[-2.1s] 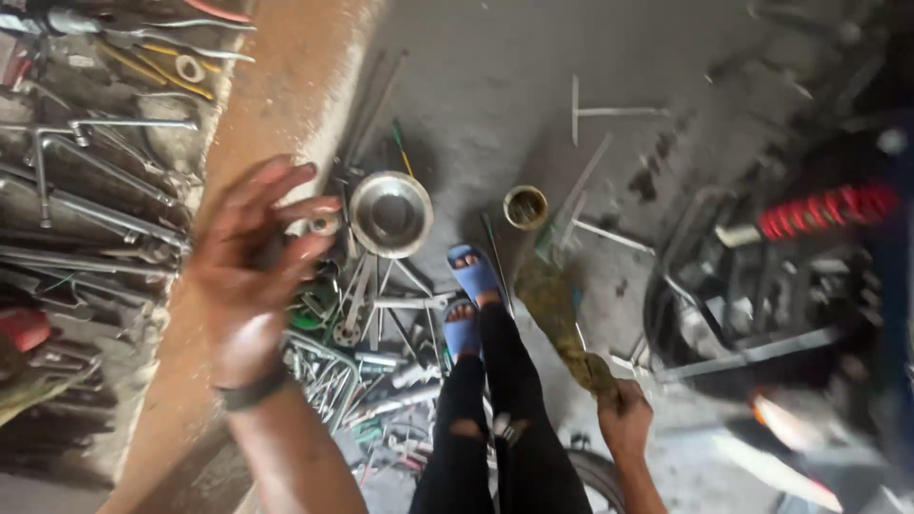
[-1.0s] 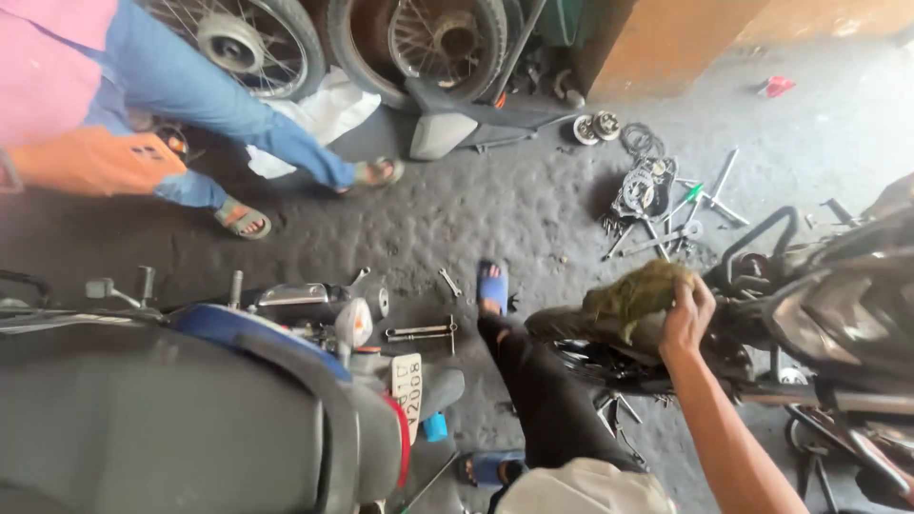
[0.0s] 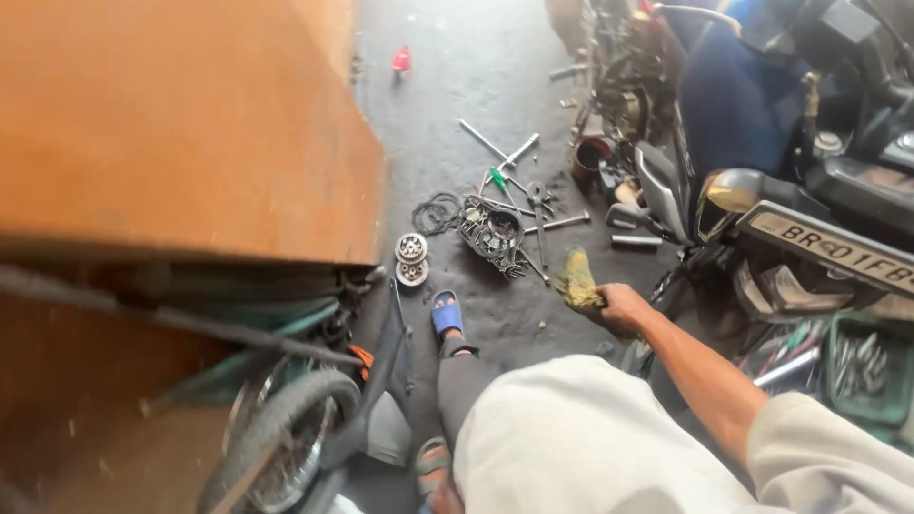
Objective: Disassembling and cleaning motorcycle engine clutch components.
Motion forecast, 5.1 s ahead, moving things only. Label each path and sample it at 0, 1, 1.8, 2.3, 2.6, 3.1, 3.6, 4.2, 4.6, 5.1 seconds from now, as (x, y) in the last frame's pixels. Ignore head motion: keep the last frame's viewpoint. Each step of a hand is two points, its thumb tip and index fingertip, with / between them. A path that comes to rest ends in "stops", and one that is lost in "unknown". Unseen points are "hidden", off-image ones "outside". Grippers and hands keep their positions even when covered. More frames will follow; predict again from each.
green-yellow oily rag: (578, 283) (573, 170) (547, 191) (573, 170) (573, 169) (575, 171) (582, 185) (575, 172) (578, 168) (590, 159)
left hand: (415, 469)/(418, 466) outside (608, 127)/(607, 133) (575, 179)/(590, 187) (581, 179)/(583, 183) (581, 173)/(595, 184) (580, 168)/(602, 177) (578, 164)/(598, 174) (583, 163)/(598, 173) (591, 152)/(601, 160)
right hand: (600, 311)/(593, 295) (572, 203)/(567, 216) (561, 219)/(555, 221) (598, 182)/(611, 190) (599, 178)/(620, 187) (595, 185)/(617, 193) (597, 178)/(618, 187) (601, 184)/(610, 186) (602, 179)/(620, 183) (615, 181)/(601, 190)

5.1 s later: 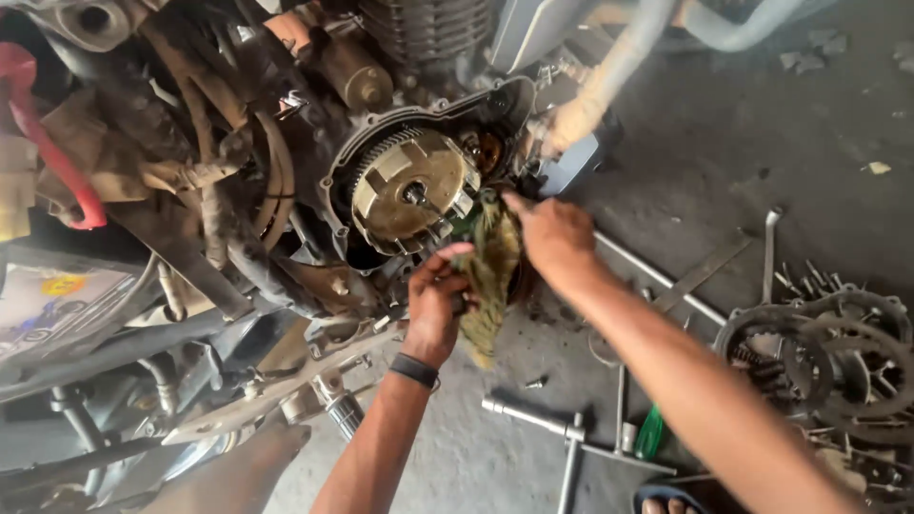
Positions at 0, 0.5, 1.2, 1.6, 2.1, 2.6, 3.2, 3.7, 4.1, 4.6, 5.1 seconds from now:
green-yellow oily rag: (488, 271) (544, 310) (575, 451) (584, 463) (584, 463) (584, 463) (584, 463) (584, 463) (584, 463) (587, 450) (455, 285)
small square mesh oil strainer: hidden hidden (489, 315) (506, 297) (514, 286) (507, 270) (509, 198) (516, 196) hidden hidden hidden
round metal clutch basket with gear: (411, 188) (411, 188) (411, 188) (411, 188) (411, 188) (411, 188) (411, 188) (411, 188) (411, 188) (411, 188) (436, 188)
left hand: (464, 285)/(472, 253) (507, 321)/(526, 306) (425, 258)/(495, 238) (435, 249)/(500, 233) (494, 286)/(495, 283) (472, 261)/(484, 259) (480, 345)/(472, 336) (482, 344)/(473, 338) (482, 347)/(472, 336) (451, 303)/(445, 303) (409, 240)/(401, 249)
right hand: (496, 208)/(518, 235) (566, 290)/(559, 270) (595, 426)/(582, 386) (527, 290)/(519, 283) (534, 277)/(527, 245) (506, 301)/(524, 244) (500, 222)/(525, 182) (494, 208)/(521, 175) (488, 217)/(494, 195) (620, 383)/(609, 384) (477, 189)/(495, 195)

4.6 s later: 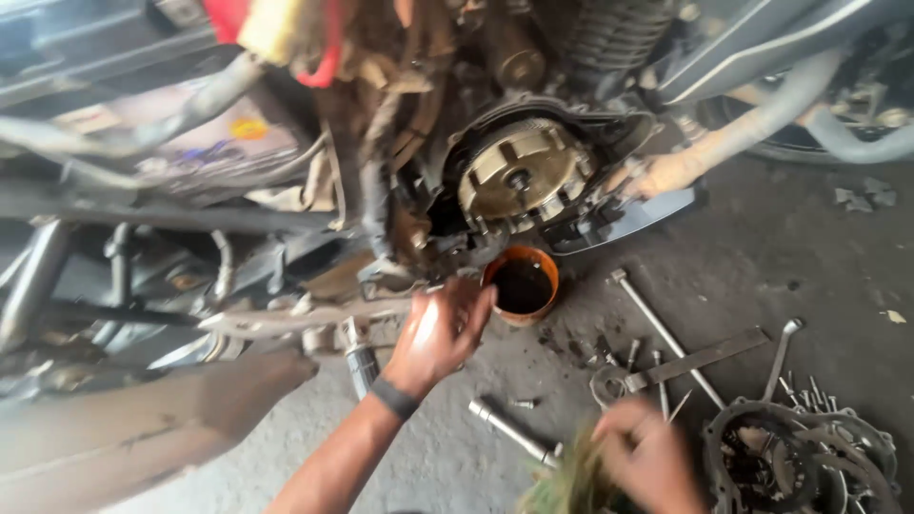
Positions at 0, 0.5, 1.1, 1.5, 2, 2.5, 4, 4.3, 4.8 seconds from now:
green-yellow oily rag: (571, 478) (518, 278) (530, 272) (546, 271) (547, 286) (538, 281) outside outside outside
round metal clutch basket with gear: (520, 174) (518, 187) (517, 186) (515, 188) (518, 189) (516, 184) (544, 302) (587, 305) (624, 312)
left hand: (498, 296)/(488, 295) (472, 224)/(460, 230) (487, 190)/(466, 207) (486, 198)/(464, 194) (495, 187)/(452, 193) (484, 189)/(457, 186) (536, 337)/(530, 284) (553, 345)/(567, 272) (607, 354)/(563, 282)
right hand: (610, 426)/(600, 424) (546, 201)/(556, 213) (551, 192)/(557, 218) (553, 193)/(558, 214) (556, 196)/(556, 219) (551, 191)/(553, 203) (610, 455)/(629, 409) (554, 349)/(639, 253) (694, 342)/(662, 245)

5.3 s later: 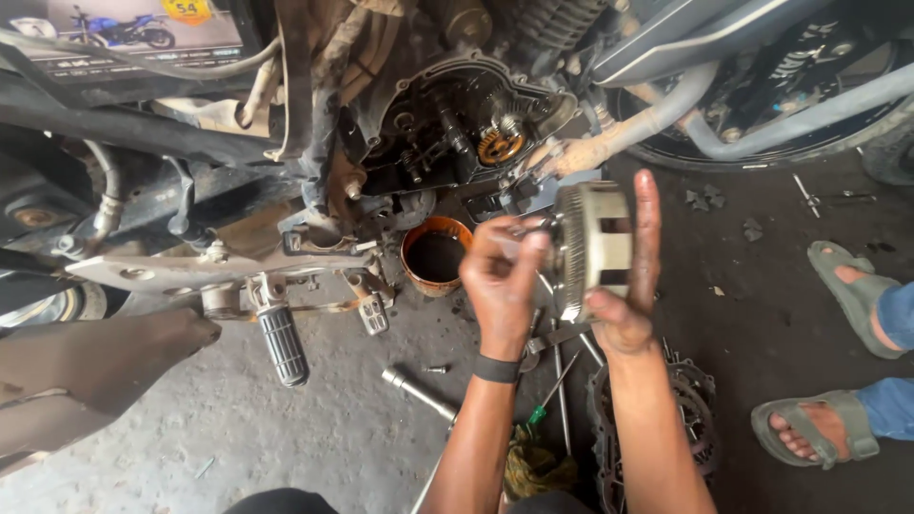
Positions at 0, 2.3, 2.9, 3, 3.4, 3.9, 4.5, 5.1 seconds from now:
green-yellow oily rag: (537, 465) (537, 465) (537, 465) (537, 465) (537, 465) (537, 465) (537, 465) (544, 404)
round metal clutch basket with gear: (593, 251) hidden (592, 293) (592, 287) (598, 286) (637, 324) (648, 432) (655, 430)
left hand: (565, 253)/(545, 233) (669, 275)/(673, 211) (600, 303)/(590, 231) (597, 299)/(587, 229) (603, 295)/(589, 227) (617, 317)/(614, 248) (534, 292)/(534, 272) (428, 274)/(481, 235)
right hand: (605, 290)/(647, 172) outside (613, 308)/(634, 225) (609, 308)/(631, 225) (612, 306)/(629, 225) (652, 342)/(667, 269) (610, 469)/(623, 385) (567, 393)/(554, 348)

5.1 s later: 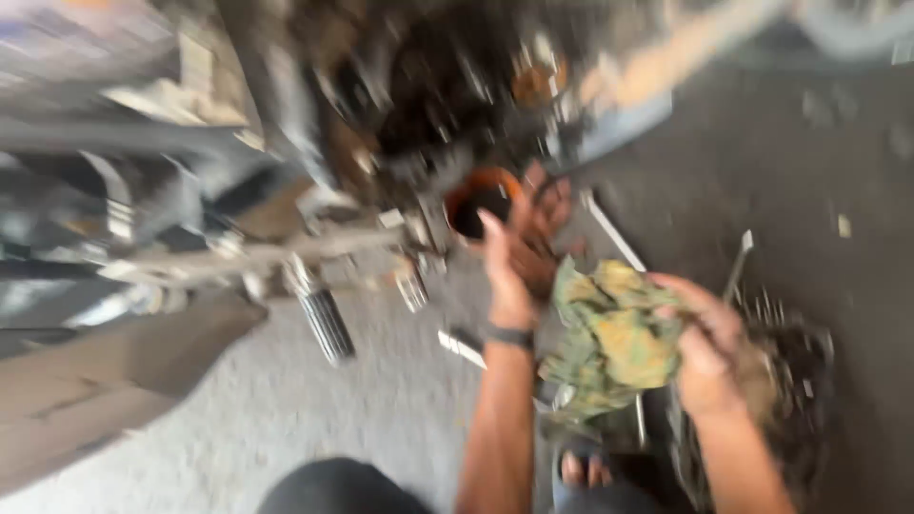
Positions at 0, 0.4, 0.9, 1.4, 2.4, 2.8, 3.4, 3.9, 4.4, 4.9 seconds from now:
green-yellow oily rag: (611, 336) (611, 202) (550, 254) (424, 204) (461, 204) (464, 197) (516, 219) (553, 148) (546, 119) (554, 112)
orange cup of used oil: (483, 207) (483, 207) (483, 207) (483, 207) (483, 207) (483, 207) (483, 207) (535, 201) (547, 199) (536, 203)
left hand: (486, 211)/(541, 164) (547, 185)/(608, 158) (487, 171)/(537, 132) (426, 201)/(430, 183) (414, 166)/(432, 174) (422, 169)/(436, 178) (493, 182)/(500, 190) (532, 83)/(508, 141) (510, 56)/(519, 93) (545, 57)/(531, 104)
right hand: (637, 324)/(622, 280) (622, 154)/(618, 143) (575, 230)/(578, 198) (452, 98)/(470, 115) (496, 50)/(495, 95) (498, 51)/(494, 99) (560, 39)/(592, 35) (616, 183)/(605, 189) (610, 203)/(599, 212) (555, 227)/(548, 237)

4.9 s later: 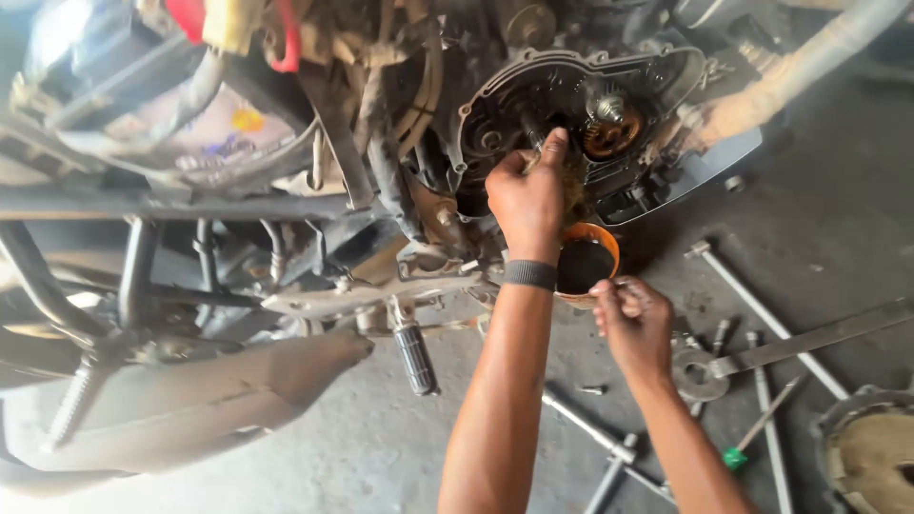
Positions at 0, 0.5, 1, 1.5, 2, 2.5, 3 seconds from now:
green-yellow oily rag: (566, 177) (553, 178) (518, 171) (523, 168) (514, 207) (520, 210) (632, 273)
orange cup of used oil: (584, 263) (556, 265) (556, 265) (556, 265) (547, 268) (540, 268) (503, 245)
left hand: (553, 133)/(551, 172) (523, 127)/(532, 170) (476, 145)/(492, 162) (473, 134)/(500, 155) (475, 171)/(494, 170) (481, 185)/(501, 181) (634, 165)/(655, 195)
right hand: (600, 286)/(596, 296) (572, 313)/(569, 323) (565, 328)/(564, 337) (584, 264)/(584, 265) (564, 232)/(579, 181) (561, 236)/(582, 162) (676, 220)/(673, 216)

